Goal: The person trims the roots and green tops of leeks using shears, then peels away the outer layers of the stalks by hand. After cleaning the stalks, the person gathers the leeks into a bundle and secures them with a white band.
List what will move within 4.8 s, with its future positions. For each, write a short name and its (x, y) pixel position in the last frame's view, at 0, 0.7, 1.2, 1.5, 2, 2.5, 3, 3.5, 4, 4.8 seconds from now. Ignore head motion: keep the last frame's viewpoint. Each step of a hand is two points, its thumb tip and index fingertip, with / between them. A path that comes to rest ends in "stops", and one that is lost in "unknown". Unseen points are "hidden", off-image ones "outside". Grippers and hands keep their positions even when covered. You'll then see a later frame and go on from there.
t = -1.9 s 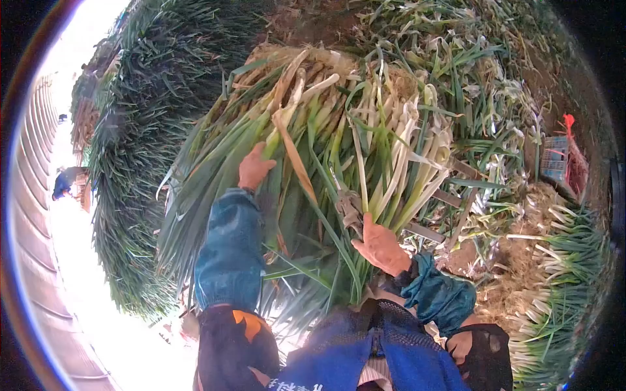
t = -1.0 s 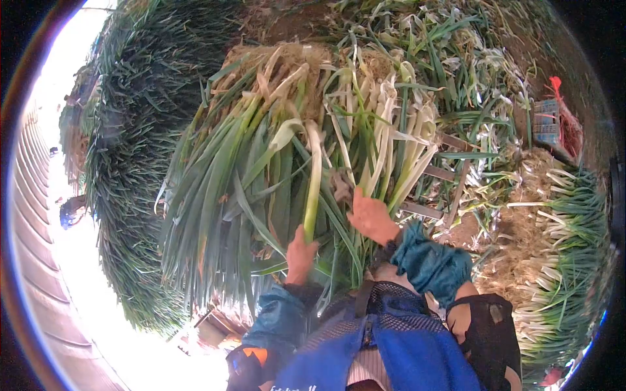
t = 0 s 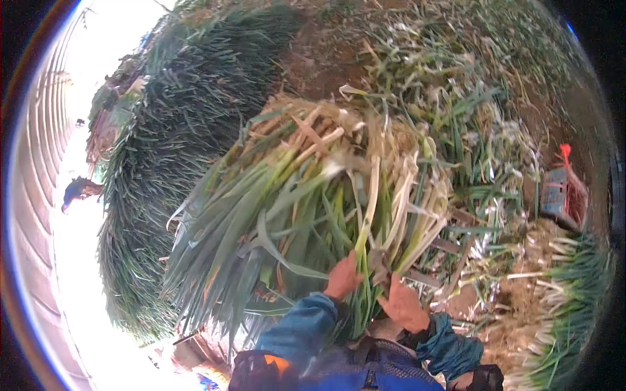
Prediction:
cloth-wrapped metal nozzle tool: (379, 266) (401, 237) (368, 250) (341, 274) (362, 259) (359, 284) (372, 279) (353, 303) (353, 272) (331, 244)
leek with a dry brown outer leaf: (361, 244) (380, 257) stops
leek with a straight white stalk: hidden hidden hidden (334, 225) (334, 225) (333, 232) (335, 246) (333, 254) (331, 255) (313, 283)
slender leek: hidden hidden hidden (319, 221) (319, 214) (322, 228) (325, 241) (324, 247) (324, 249) hidden
left hand: (361, 276)/(351, 255) (354, 283)/(352, 278) (281, 231)/(277, 225) (317, 288)/(314, 282) (333, 227)/(322, 228) (327, 246)/(319, 239) (334, 264)/(327, 259) (332, 268)/(325, 258) (324, 269)/(321, 264) (310, 309)/(314, 299)
right hand: (381, 297)/(397, 274) (402, 261)/(414, 243) (368, 283)/(383, 260) (351, 305)/(363, 277) (367, 293)/(378, 269) (359, 310)/(375, 289) (371, 312)/(386, 293) (358, 335)/(372, 307) (354, 307)/(370, 281) (344, 271)/(350, 258)

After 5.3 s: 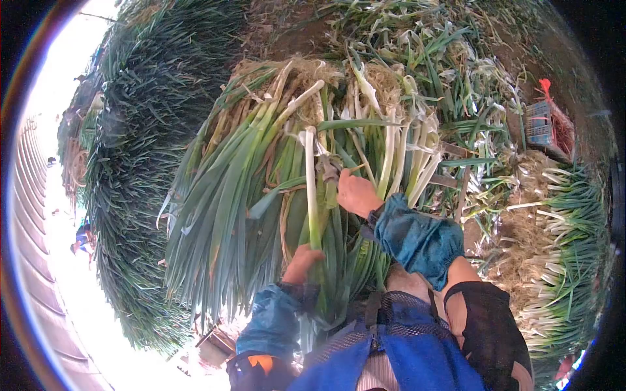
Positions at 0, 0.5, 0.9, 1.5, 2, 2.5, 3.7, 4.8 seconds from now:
cloth-wrapped metal nozzle tool: (330, 169) (374, 213) (376, 204) (353, 212) (358, 199) (353, 194) (390, 205) (374, 190)
leek with a straight white stalk: (315, 235) (371, 192) (421, 194) stops
slender leek: hidden (334, 179) (334, 179) (327, 181) (329, 193) (348, 248) (368, 216) (365, 171)
left hand: (317, 265)/(322, 258) (349, 221)/(340, 219) (347, 234)/(338, 236) (325, 194)/(313, 193) (330, 200)/(321, 195) (345, 265)/(339, 247) (364, 234)/(351, 212) (293, 205)/(287, 200)
right hand: (345, 189)/(348, 180) (388, 239)/(396, 218) (393, 229)/(397, 214) (367, 238)/(374, 218) (368, 228)/(376, 211) (367, 222)/(374, 206) (399, 240)/(411, 215) (382, 223)/(391, 197)

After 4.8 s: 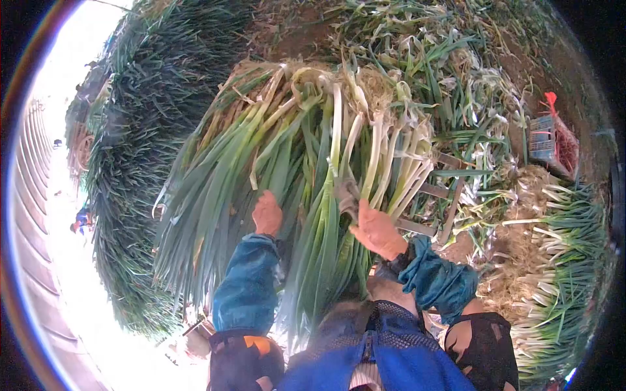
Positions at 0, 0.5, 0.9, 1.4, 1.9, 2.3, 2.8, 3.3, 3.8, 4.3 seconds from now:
cloth-wrapped metal nozzle tool: (346, 195) (341, 216) (348, 213) (336, 240) (325, 207) (320, 219) (329, 237) (379, 209) (371, 186) (360, 208)
thick leek with broad leaves: (274, 156) (304, 187) (301, 185) (307, 209) (303, 233) (297, 244) (278, 202) (344, 194) (345, 212) (336, 202)
left hand: (272, 205)/(267, 199) (318, 272)/(318, 264) (296, 194)/(293, 191) (310, 213)/(296, 205) (305, 242)/(300, 238) (304, 264)/(303, 250) (286, 209)/(283, 202) (345, 211)/(335, 201) (346, 227)/(338, 218) (230, 197)/(226, 190)
right hand: (352, 229)/(363, 203) (354, 242)/(360, 222) (358, 243)/(367, 224) (345, 270)/(354, 248) (340, 231)/(347, 219) (339, 242)/(341, 222) (342, 265)/(349, 239) (382, 240)/(396, 222) (380, 215)/(389, 200) (367, 242)/(377, 219)

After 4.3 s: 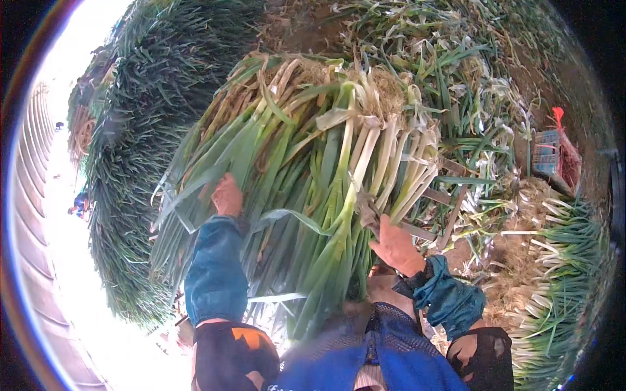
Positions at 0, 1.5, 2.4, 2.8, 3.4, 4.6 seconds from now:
cloth-wrapped metal nozzle tool: (367, 210) (324, 200) (319, 209) (355, 213) (336, 215) (367, 172)
leek with a curved white stalk: (240, 161) (295, 217) (320, 187) (333, 200) (333, 200) hidden
leek with a yellowish stalk: (249, 156) (268, 212) (268, 212) (268, 212) (291, 200) (341, 238)
left hand: (233, 190)/(230, 183) (302, 232)/(293, 222) (326, 224)/(319, 211) (303, 205)/(299, 202) (289, 212)/(282, 205) (346, 259)/(334, 247)
right hand: (371, 246)/(383, 222) (336, 231)/(345, 205) (340, 236)/(348, 215) (365, 247)/(377, 221) (346, 255)/(357, 225) (377, 198)/(385, 186)

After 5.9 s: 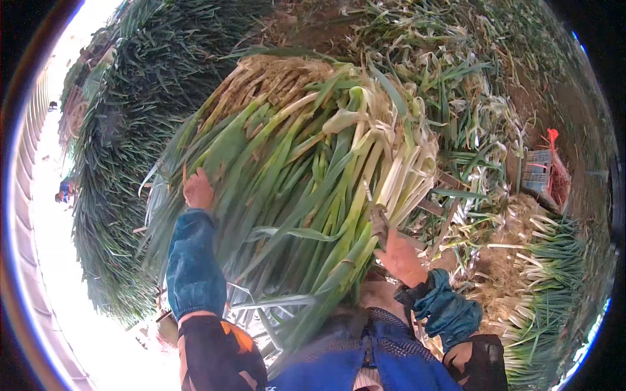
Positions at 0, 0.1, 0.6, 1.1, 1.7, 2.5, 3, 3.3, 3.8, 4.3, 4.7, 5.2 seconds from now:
cloth-wrapped metal nozzle tool: (378, 222) (365, 216) (317, 235) (349, 233) (336, 239) (326, 228) (314, 190) (352, 229) (386, 194) (363, 221) (324, 218) (328, 219)
long thick leek: (215, 156) (214, 160) (308, 202) (306, 193) (325, 203) (333, 240) (312, 243) (292, 174) (393, 239) (371, 232) stops
leek with a thick pale stalk: (227, 152) (227, 155) (315, 191) (311, 182) (311, 182) (311, 182) (311, 182) (311, 182) (311, 182) (311, 182) (305, 197) (295, 196)
left hand: (208, 187)/(198, 173) (211, 188)/(208, 183) (304, 298)/(298, 293) (285, 206)/(284, 196) (307, 213)/(292, 203) (307, 259)/(312, 248) (301, 267)/(300, 255) (281, 196)/(276, 190) (341, 254)/(328, 246) (298, 207)/(293, 202) (295, 205)/(294, 205) (292, 204)/(283, 195)
right hand: (377, 252)/(392, 231) (367, 250)/(382, 227) (329, 266)/(340, 241) (354, 267)/(368, 242) (344, 273)/(355, 251) (339, 257)/(349, 228) (331, 216)/(337, 205) (361, 258)/(371, 239) (385, 223)/(400, 204) (371, 255)/(383, 231) (331, 248)/(342, 229) (336, 255)/(348, 233)

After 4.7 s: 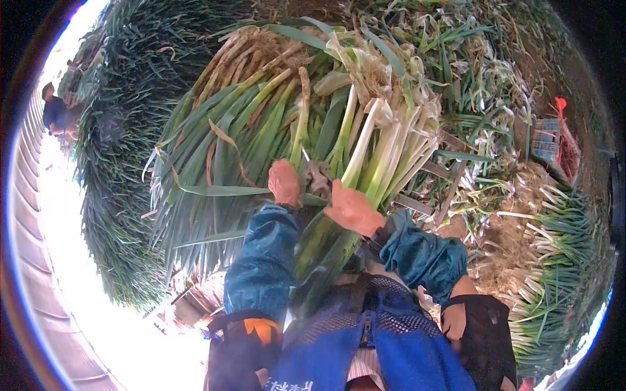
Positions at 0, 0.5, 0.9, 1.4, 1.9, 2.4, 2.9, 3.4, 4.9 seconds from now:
cloth-wrapped metal nozzle tool: (318, 179) (320, 179) (317, 164) (321, 152) (312, 142) (351, 195) (375, 153) (391, 159) (294, 192)
leek with a thick pale stalk: (295, 158) (285, 158) (289, 178) (294, 188) (293, 192) (315, 128) (347, 196) (345, 191) (325, 152)
left hand: (290, 169)/(289, 169) (286, 168)/(277, 160) (290, 196)/(282, 179) (294, 205)/(287, 190) (294, 209)/(286, 187) (317, 142)/(307, 120) (344, 215)/(335, 193) (342, 215)/(333, 189) (252, 227)/(238, 213)
right hand: (327, 210)/(338, 190) (330, 216)/(342, 193) (328, 199)/(341, 175) (335, 178)/(340, 167) (329, 167)/(334, 156) (354, 232)/(372, 203) (378, 186)/(395, 163) (395, 188)/(408, 176) (307, 227)/(318, 194)

